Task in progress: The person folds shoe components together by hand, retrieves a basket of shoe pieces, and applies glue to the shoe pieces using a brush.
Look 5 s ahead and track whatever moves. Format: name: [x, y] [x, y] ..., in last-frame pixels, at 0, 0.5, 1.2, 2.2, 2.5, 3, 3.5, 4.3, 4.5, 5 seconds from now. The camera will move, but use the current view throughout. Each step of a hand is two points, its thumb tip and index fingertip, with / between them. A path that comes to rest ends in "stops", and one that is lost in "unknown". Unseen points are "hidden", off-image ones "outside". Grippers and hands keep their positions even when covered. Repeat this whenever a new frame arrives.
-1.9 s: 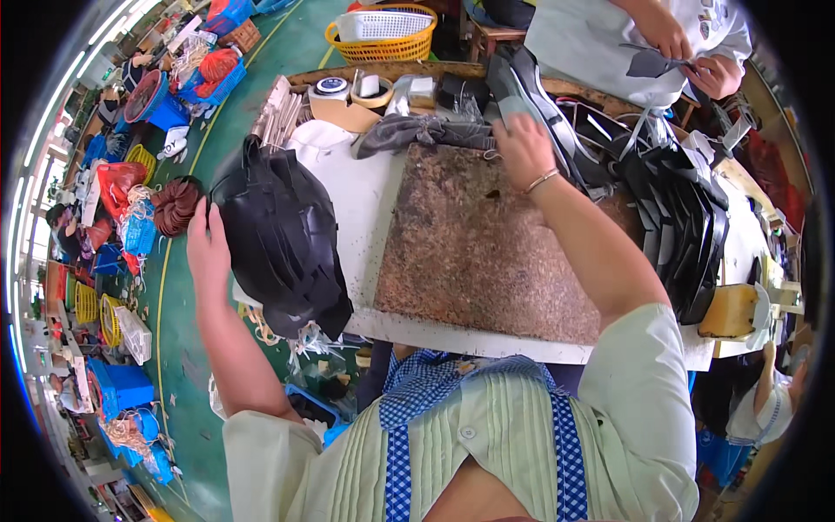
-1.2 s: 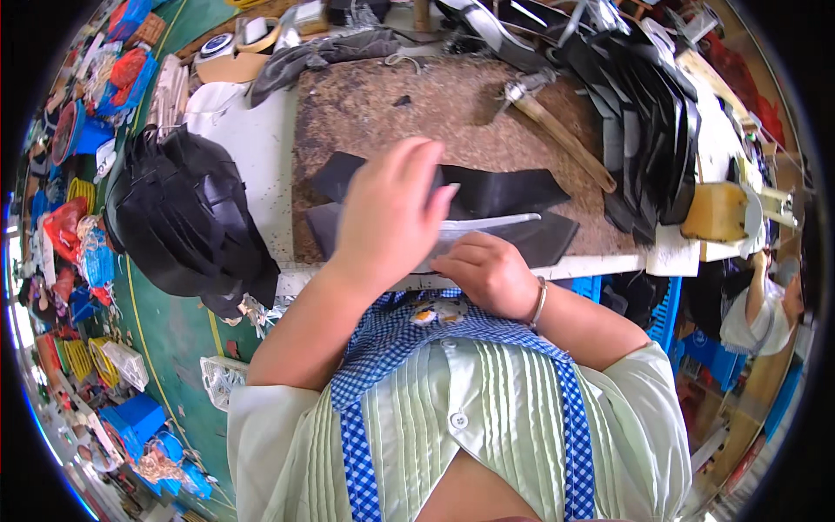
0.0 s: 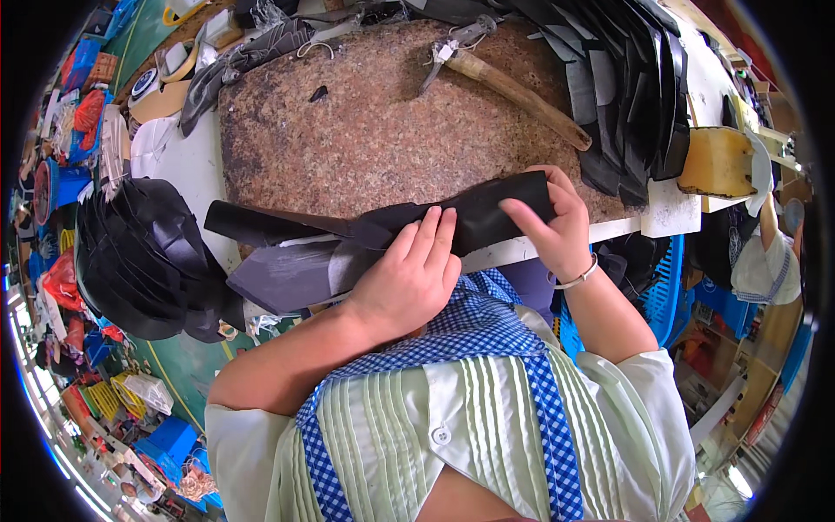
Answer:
black and grey shoe upper strip: [389, 239] [384, 229] [393, 228] [410, 226] [400, 226] [387, 218] [381, 206] [130, 277] [130, 277] hidden
black and grey shoe upper strip: hidden hidden hidden hidden hidden hidden hidden outside outside [366, 196]
left hand: [439, 271]/[429, 261] [465, 253]/[454, 237] [339, 231]/[346, 215] [284, 255]/[299, 237] [292, 264]/[295, 244] [362, 269]/[348, 229] [408, 255]/[404, 236] [92, 270]/[85, 272] [88, 287]/[81, 290] [336, 193]/[307, 148]
right hand: [514, 215]/[520, 193] [526, 201]/[546, 188] [444, 268]/[432, 226] [389, 269]/[354, 250] [400, 267]/[354, 243] [419, 255]/[390, 246] [420, 228]/[410, 209] [371, 1]/outside outside [397, 267]/[373, 245]

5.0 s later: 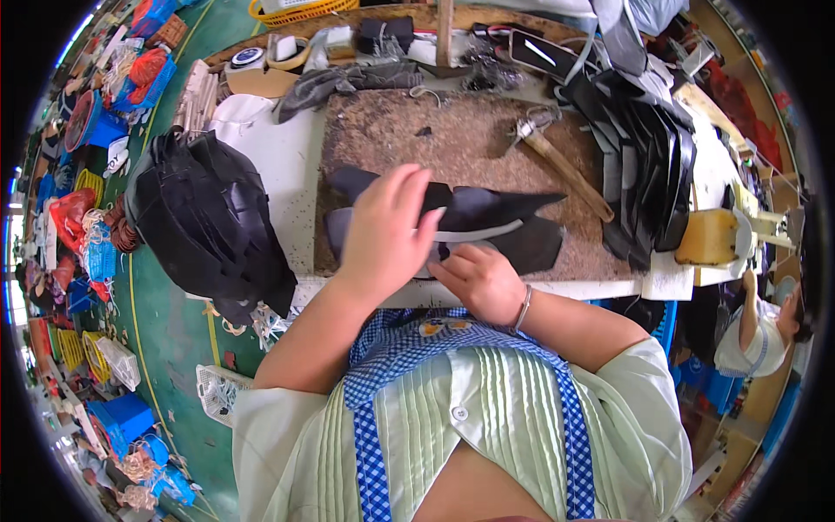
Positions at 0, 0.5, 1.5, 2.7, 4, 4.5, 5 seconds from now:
black and grey shoe upper strip: [450, 222] [459, 245] [450, 253] [458, 258] [456, 253] [453, 253] [442, 251]
left hand: [432, 212]/[424, 169] [472, 264]/[472, 256] [471, 292]/[469, 277] [341, 267]/[358, 249] [456, 286]/[455, 267] [466, 260]/[461, 244] [472, 275]/[465, 269]
right hand: [453, 288]/[438, 265] [510, 274]/[515, 244] [513, 301]/[509, 242] [420, 273]/[404, 254] [487, 284]/[475, 245] [484, 250]/[480, 224] [494, 251]/[491, 235]

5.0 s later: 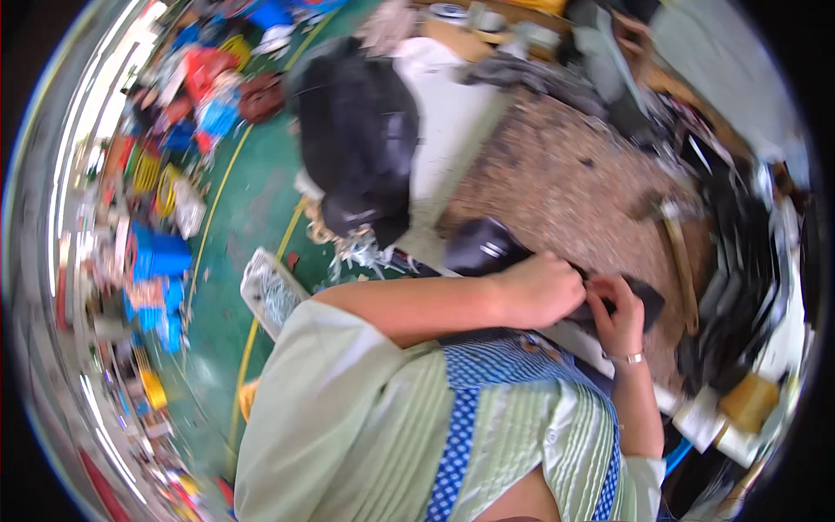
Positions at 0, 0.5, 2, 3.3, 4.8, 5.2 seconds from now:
stack of folded black shoe uppers: [355, 137] [355, 137] [424, 127] [353, 396] hidden hidden
left hand: [561, 309]/[558, 300] [596, 313]/[603, 297] [451, 161]/[425, 113] [355, 435]/[341, 413] unknown
right hand: [590, 300]/[595, 285] [631, 288]/[625, 272] [496, 99]/[458, 102] [320, 395]/[286, 381] [736, 353]/[764, 365] outside

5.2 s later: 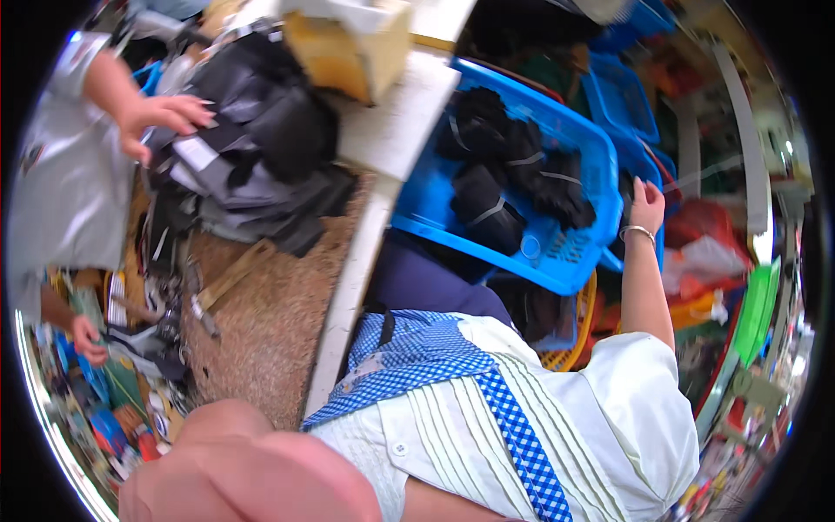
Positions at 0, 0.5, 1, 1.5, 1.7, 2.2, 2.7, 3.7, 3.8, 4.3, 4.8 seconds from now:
small light blue basket: [538, 311] [538, 311] [530, 314] [511, 315] [513, 311] [543, 342] [669, 346] [526, 175] [529, 176] [515, 179] [515, 179]
stack of maroon shoe pieces: hidden [523, 314] [523, 314] [503, 314] [507, 309] [532, 338] [664, 347] [519, 180] [516, 180] [521, 177] [523, 164]
right hand: [629, 179]/[641, 184] [556, 324]/[554, 332] [495, 339]/[499, 347] [512, 339]/[508, 342] [510, 339]/[509, 340] [555, 375]/[554, 373] [711, 356]/[710, 339] [590, 136]/[603, 114] [567, 186]/[593, 159] [525, 191]/[563, 144] [543, 153]/[564, 134]

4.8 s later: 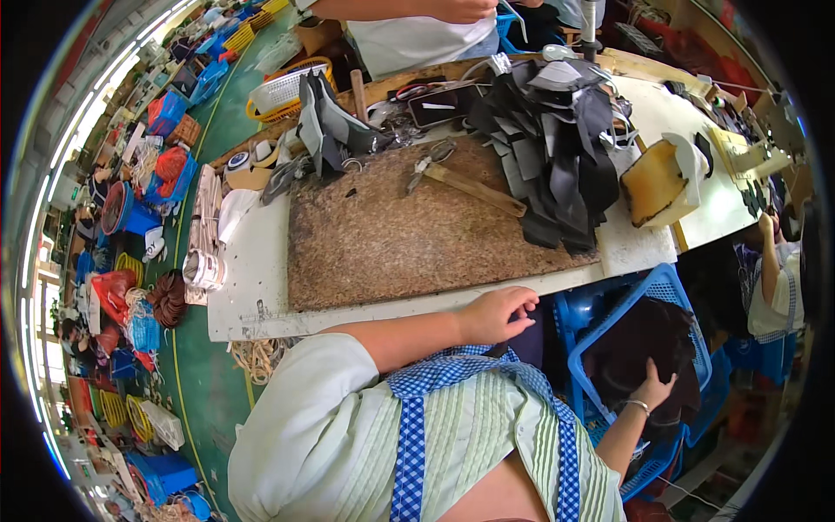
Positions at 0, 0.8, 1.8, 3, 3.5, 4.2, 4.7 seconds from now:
stack of maroon shoe pieces: [633, 355] [395, 259] [359, 261] [379, 258] [379, 258] [368, 248] [383, 253]
wooden-handled hammer: [467, 187] [467, 187] [467, 187] [451, 126] [394, 100] [395, 121] [395, 121]
yellowed glue container: [663, 180] [663, 180] [663, 180] [629, 236] [502, 170] [488, 172] [488, 172]
black cone cap: [702, 150] [702, 150] [702, 150] [687, 223] [490, 198] [519, 180] [518, 105]
loose pile of black and grey shoe pieces: [548, 150] [548, 150] [555, 126] [533, 99] stops
left hand: [526, 326]/[533, 304] [351, 247]/[363, 235] [313, 259]/[301, 243] [435, 133]/[434, 127] [386, 134]/[382, 111] [329, 256]/[317, 233] [343, 252]/[318, 227]
right hand: [655, 358]/[673, 363] [413, 249]/[432, 190] [574, 202]/[567, 168] [616, 285]/[639, 244] [548, 190]/[521, 182] [533, 140]/[532, 147] [542, 123]/[565, 101]

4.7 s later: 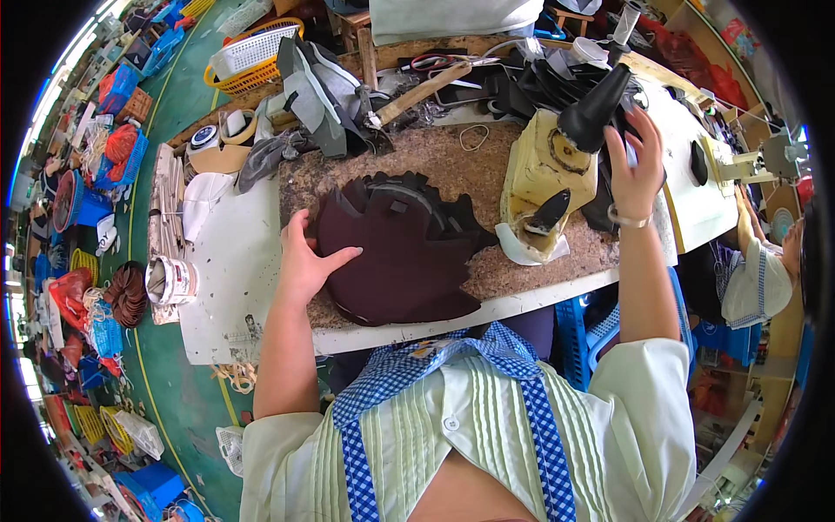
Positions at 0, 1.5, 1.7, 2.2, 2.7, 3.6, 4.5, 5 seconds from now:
stack of maroon shoe pieces: [398, 251] [394, 279] stops
single maroon and black shoe piece: [389, 268] [381, 294] stops
black-handled glue brush: [548, 213] [503, 208] [335, 215] [346, 225] [394, 208] [478, 262] [491, 237] [473, 332]
left hand: [351, 252]/[314, 219] [383, 362]/[394, 309] [383, 361]/[393, 310] [383, 364]/[395, 313] [381, 360]/[391, 312] [380, 354]/[387, 310] stops
right hand: [604, 134]/[629, 118] [513, 207]/[514, 197] [354, 213]/[346, 202] [363, 228]/[359, 218] [389, 243]/[407, 228] [458, 261]/[472, 253] [463, 245]/[476, 235] [472, 333]/[480, 325]

